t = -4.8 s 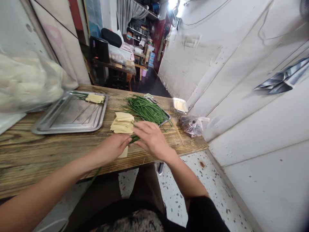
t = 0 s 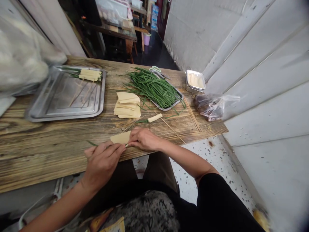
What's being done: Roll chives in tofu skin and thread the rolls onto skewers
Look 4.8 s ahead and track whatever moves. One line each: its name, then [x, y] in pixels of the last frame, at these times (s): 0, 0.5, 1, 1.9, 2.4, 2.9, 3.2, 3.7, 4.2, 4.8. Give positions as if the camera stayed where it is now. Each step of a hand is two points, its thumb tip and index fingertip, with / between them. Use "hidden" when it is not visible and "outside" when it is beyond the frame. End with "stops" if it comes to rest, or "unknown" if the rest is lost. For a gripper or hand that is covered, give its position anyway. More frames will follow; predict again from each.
bunch of green chives: [125, 146] [122, 148] [113, 148] [94, 147] [94, 147] [93, 148] [93, 148] [93, 147] hidden hidden
tofu skin sheet: [121, 139] [122, 141] [121, 141] [119, 143] [118, 145] [119, 143] [117, 145] [119, 144] stops
left hand: [121, 151]/[126, 148] [122, 147]/[122, 150] [123, 145]/[122, 150] [121, 153]/[123, 149] [121, 151]/[122, 150] [122, 148]/[123, 152] [120, 153]/[122, 148] [119, 151]/[123, 151] [118, 149]/[121, 146] [120, 147]/[119, 151]
right hand: [127, 146]/[129, 147] [128, 145]/[129, 146] [126, 150]/[126, 149] [121, 148]/[125, 149] [122, 145]/[124, 147] [124, 149]/[128, 148] [121, 147]/[128, 148] stops

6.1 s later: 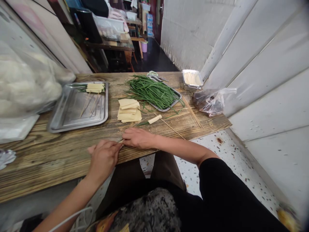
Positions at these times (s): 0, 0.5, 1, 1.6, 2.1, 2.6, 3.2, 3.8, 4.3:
tofu skin sheet: [121, 142] [124, 140] [125, 138] stops
bamboo skewer with tofu-chive roll: [169, 126] [169, 126] [166, 123] [153, 145] [142, 152] [142, 152] [141, 152] [141, 152] [139, 150]
right hand: [123, 145]/[126, 143] [123, 136]/[128, 138] [170, 127]/[170, 130] [162, 153]/[162, 157] [148, 161]/[144, 160] [148, 161]/[143, 159] [147, 161]/[142, 159] stops

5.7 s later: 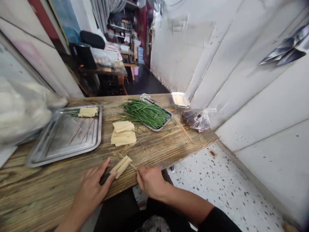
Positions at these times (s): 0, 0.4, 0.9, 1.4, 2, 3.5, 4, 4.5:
bunch of green chives: [106, 175] [144, 144] [146, 143] stops
tofu skin sheet: [119, 164] [152, 137] stops
bamboo skewer with tofu-chive roll: [133, 166] [162, 141] [170, 145] stops
tofu skin sheet: hidden hidden [122, 126] [122, 127] [122, 126] [123, 164] [121, 165] [119, 167]
left hand: [110, 174]/[110, 158] [111, 178]/[110, 160] [108, 172]/[109, 162] [112, 172]/[116, 163] [113, 171]/[118, 162] [121, 180]/[122, 165] unknown
right hand: [138, 173]/[139, 176] [165, 146]/[164, 148] [130, 129]/[128, 128] [122, 127]/[122, 128] [123, 127]/[123, 129] [161, 125]/[159, 126] [162, 119]/[162, 119] [162, 116]/[164, 117]

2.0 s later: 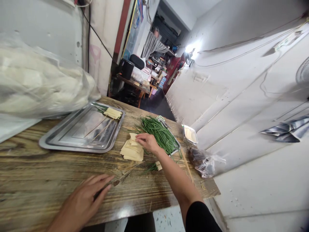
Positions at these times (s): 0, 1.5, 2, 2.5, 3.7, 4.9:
tofu skin sheet: [136, 139] [117, 181] [115, 182] [114, 183] [115, 183] outside
bunch of green chives: hidden hidden hidden [163, 137] [165, 139] [171, 159]
left hand: [110, 187]/[115, 177] [108, 203]/[115, 182] unknown
right hand: [135, 140]/[134, 141] [169, 152]/[166, 153] [168, 145]/[168, 145] [170, 143]/[171, 145] [174, 141]/[173, 145] [188, 155]/[189, 168]

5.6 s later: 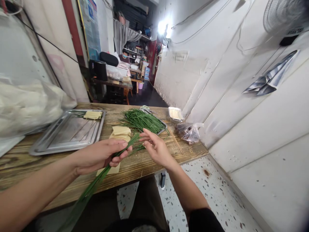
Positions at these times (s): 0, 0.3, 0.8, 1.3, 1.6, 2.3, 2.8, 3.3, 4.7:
bunch of green chives: [105, 172] [107, 175] [107, 173] [92, 178] [127, 152] [126, 149] [131, 133] [129, 140] [125, 139]
left hand: [133, 144]/[131, 152] [136, 147]/[134, 155] [136, 147]/[134, 155] [136, 155]/[121, 159] [129, 155]/[120, 162] [126, 151]/[117, 157] [128, 134]/[131, 137] unknown
right hand: [143, 143]/[140, 128] [140, 144]/[137, 130] [139, 143]/[135, 135] [129, 153]/[129, 156] [131, 153]/[135, 153] [125, 153]/[129, 148] [126, 134]/[132, 136] [128, 133]/[134, 137] [129, 143]/[128, 150]

